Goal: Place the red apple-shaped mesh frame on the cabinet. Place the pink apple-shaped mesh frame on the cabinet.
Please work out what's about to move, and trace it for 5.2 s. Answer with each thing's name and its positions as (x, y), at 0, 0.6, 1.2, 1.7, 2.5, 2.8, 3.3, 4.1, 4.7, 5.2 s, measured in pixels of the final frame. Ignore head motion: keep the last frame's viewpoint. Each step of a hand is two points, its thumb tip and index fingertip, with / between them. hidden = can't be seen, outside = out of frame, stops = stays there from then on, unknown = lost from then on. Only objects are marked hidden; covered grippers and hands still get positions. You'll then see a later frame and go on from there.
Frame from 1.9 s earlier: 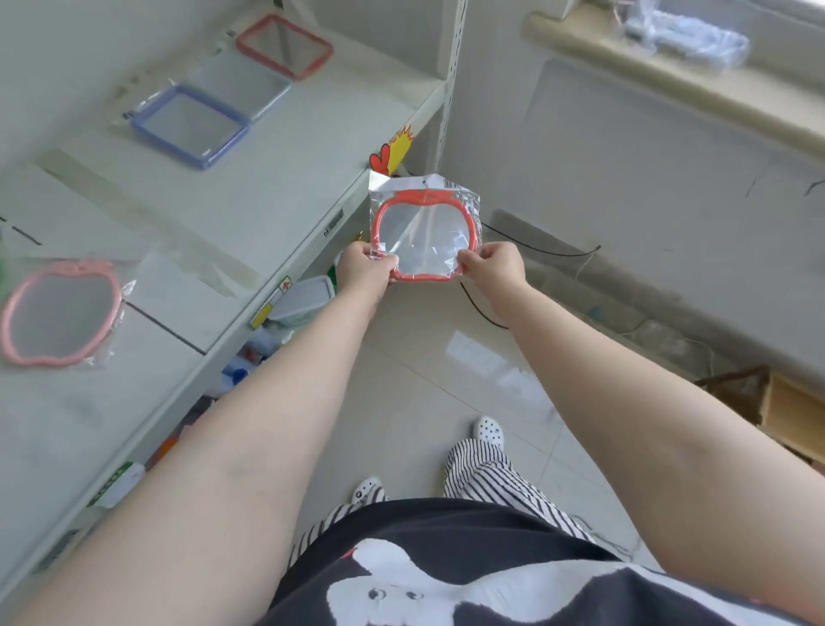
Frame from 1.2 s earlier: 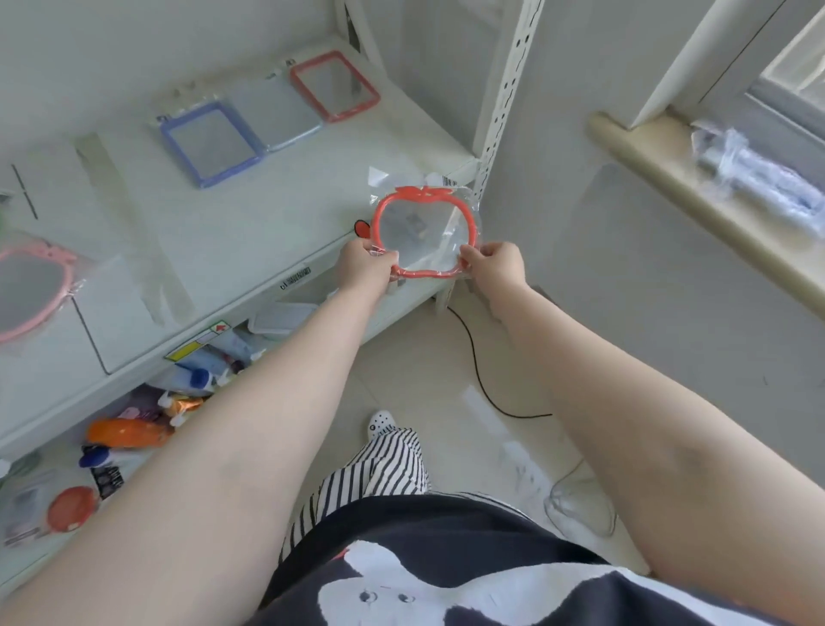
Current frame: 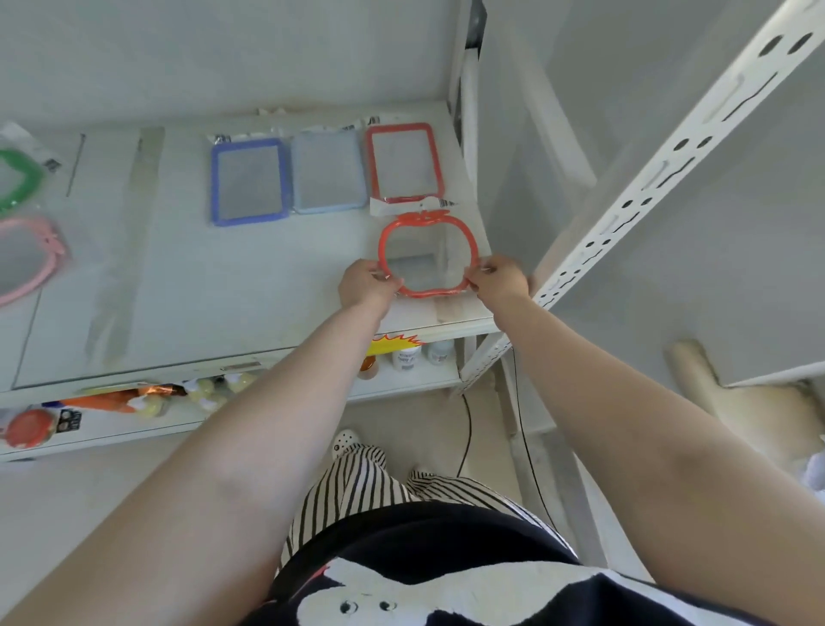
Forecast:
light pink apple-shaped frame: (18, 259) (18, 259) (18, 259) (18, 259) (18, 259) (18, 259) (18, 259) (24, 262) (46, 296) (190, 367)
left hand: (401, 276)/(387, 270) (395, 284)/(380, 264) (396, 278)/(372, 258) (327, 305)/(317, 272) outside outside outside outside outside (103, 391)/(85, 398)
right hand: (471, 270)/(469, 271) (463, 275)/(471, 259) (461, 272)/(484, 256) (392, 288)/(391, 266) (1, 457)/outside outside outside outside/(13, 300) (13, 316)/outside (185, 397)/(174, 413)

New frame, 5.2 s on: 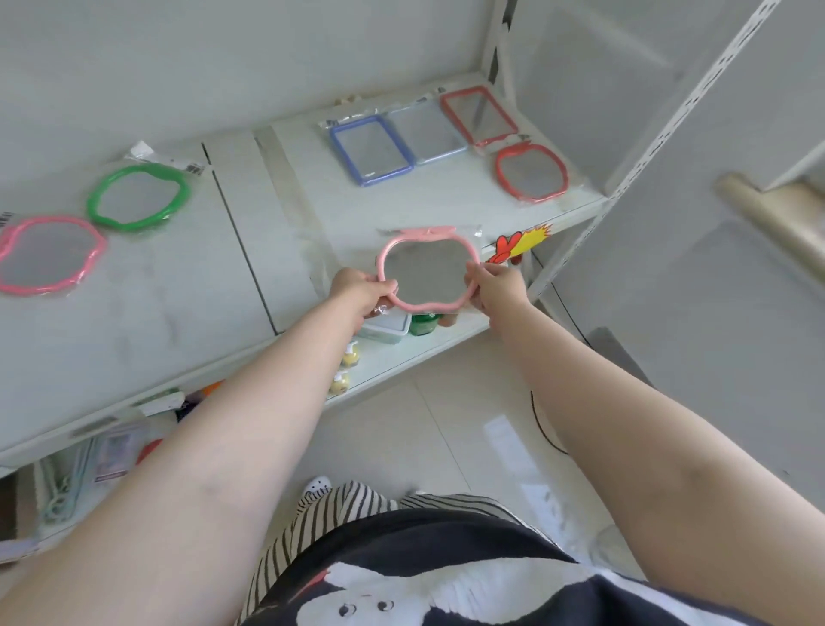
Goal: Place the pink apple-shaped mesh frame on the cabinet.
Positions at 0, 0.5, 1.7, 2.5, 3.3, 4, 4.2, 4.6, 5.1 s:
light pink apple-shaped frame: (428, 270) (459, 250) (474, 189) stops
left hand: (392, 289)/(391, 292) (429, 258)/(427, 260) (468, 205)/(459, 204) (457, 211)/(441, 205) (474, 201)/(441, 174) (502, 204)/(485, 176) (503, 204)/(486, 180) (479, 200)/(467, 182) (386, 287)/(379, 275)
right hand: (469, 266)/(465, 280) (509, 274)/(500, 256) (524, 186)/(512, 180) (513, 188)/(505, 172) (519, 177)/(517, 167) (522, 188)/(519, 177) (523, 187)/(519, 176) (524, 185)/(517, 179) (434, 247)/(421, 240)

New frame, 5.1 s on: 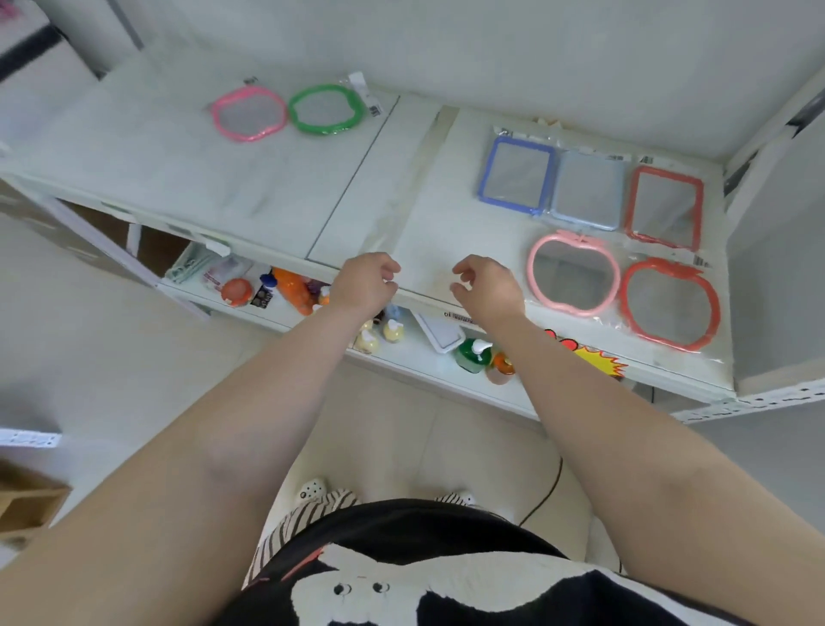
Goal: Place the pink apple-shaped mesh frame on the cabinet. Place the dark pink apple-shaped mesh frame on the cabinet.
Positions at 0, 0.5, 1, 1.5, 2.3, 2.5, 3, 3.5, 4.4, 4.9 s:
dark pink apple-shaped frame: (249, 114) (249, 114) (249, 114) (249, 114) (224, 121) (202, 102) (207, 132) (240, 234) (486, 317) (483, 245)
left hand: (389, 283)/(396, 271) (195, 275)/(210, 265) (142, 206)/(155, 197) (154, 133)/(161, 132) (181, 121)/(192, 121) (145, 111)/(142, 96) (147, 131)/(152, 131) (165, 231)/(186, 230) (429, 319)/(432, 306) (439, 246)/(441, 239)
right hand: (458, 284)/(457, 271) (266, 270)/(271, 258) (213, 205)/(225, 198) (226, 127)/(243, 123) (208, 116)/(227, 112) (213, 98)/(231, 106) (227, 144)/(221, 137) (254, 254)/(244, 257) (521, 357)/(523, 354) (514, 276)/(514, 273)

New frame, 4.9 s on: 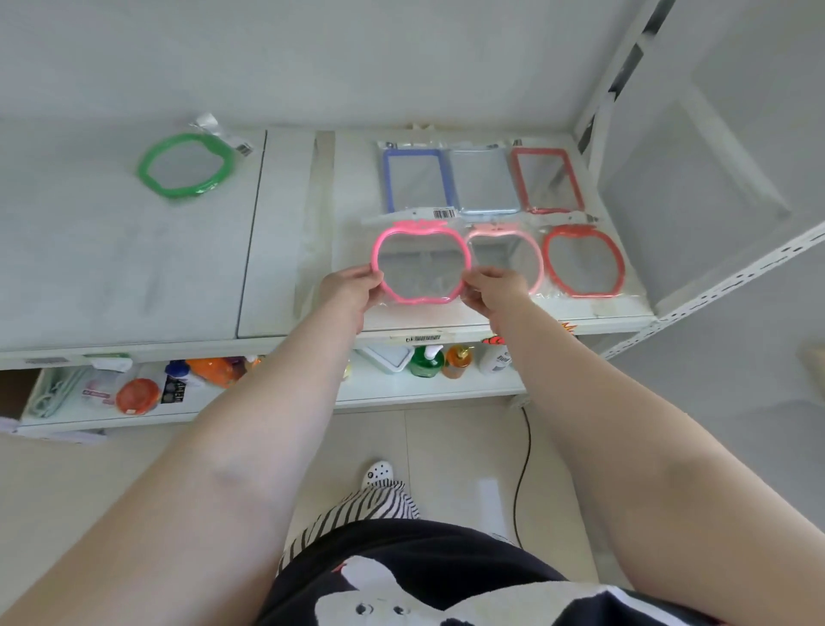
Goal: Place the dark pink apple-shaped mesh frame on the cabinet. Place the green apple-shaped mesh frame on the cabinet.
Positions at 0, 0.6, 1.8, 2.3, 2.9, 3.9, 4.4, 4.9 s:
left hand: (382, 278)/(379, 270) (383, 277)/(378, 272) (425, 295)/(405, 246) (425, 290)/(405, 244) (334, 302)/(317, 291) outside outside (63, 191)/(71, 188)
right hand: (464, 283)/(466, 282) (459, 282)/(463, 280) (454, 275)/(468, 262) (454, 272)/(468, 257) (395, 284)/(396, 276) (43, 359)/(67, 350) (45, 262)/(64, 264) (161, 201)/(169, 207)

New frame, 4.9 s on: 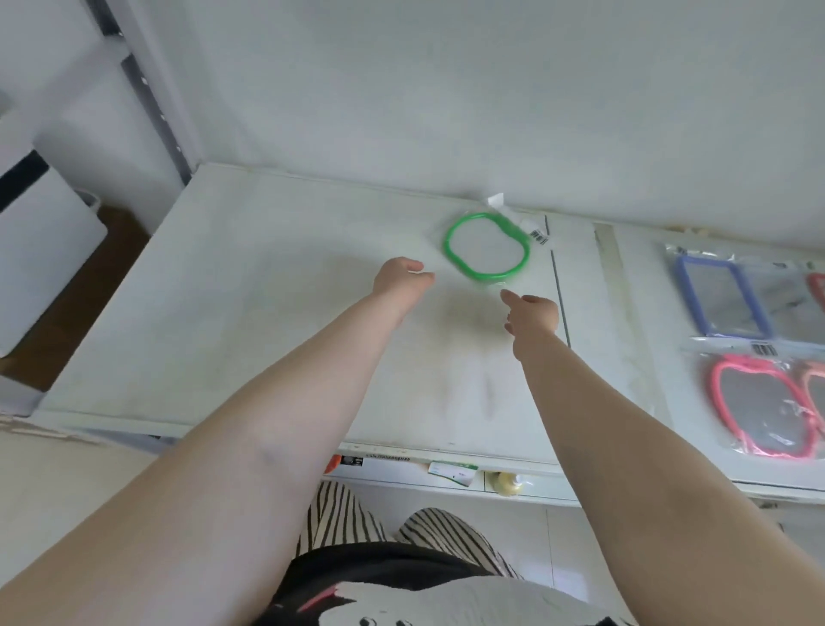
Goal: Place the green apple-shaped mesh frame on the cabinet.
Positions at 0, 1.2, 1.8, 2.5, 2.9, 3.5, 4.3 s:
green apple-shaped frame: (486, 247) (489, 280) (514, 347) (627, 520) outside (721, 474) (654, 394)
left hand: (435, 277)/(424, 270) (464, 293)/(458, 289) (479, 370)/(469, 360) (594, 561)/(574, 531) outside/(795, 589) (700, 505)/(675, 485) (631, 403)/(615, 394)
right hand: (500, 292)/(524, 305) (540, 293)/(543, 294) (581, 371)/(572, 376) (720, 596)/(710, 591) outside (820, 531)/(814, 518) (718, 422)/(719, 415)

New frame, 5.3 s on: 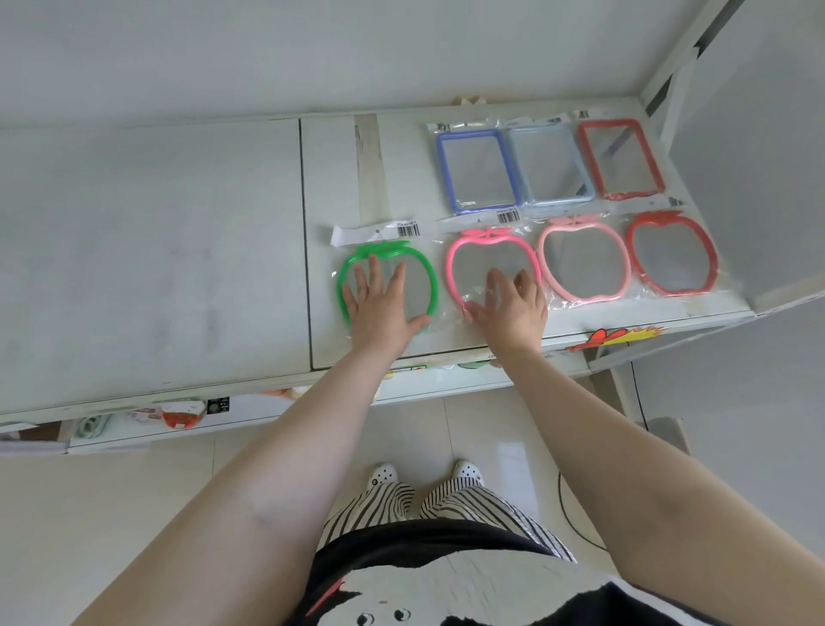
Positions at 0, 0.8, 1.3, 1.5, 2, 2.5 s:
left hand: (427, 315)/(398, 264) (445, 293)/(425, 261) (535, 283)/(514, 240) (526, 292)/(512, 244) (559, 281)/(543, 238) (571, 289)/(555, 250)
right hand: (470, 302)/(492, 276) (517, 286)/(541, 262) (573, 285)/(591, 258) (572, 287)/(589, 264) (631, 268)/(642, 245) (646, 282)/(650, 273)

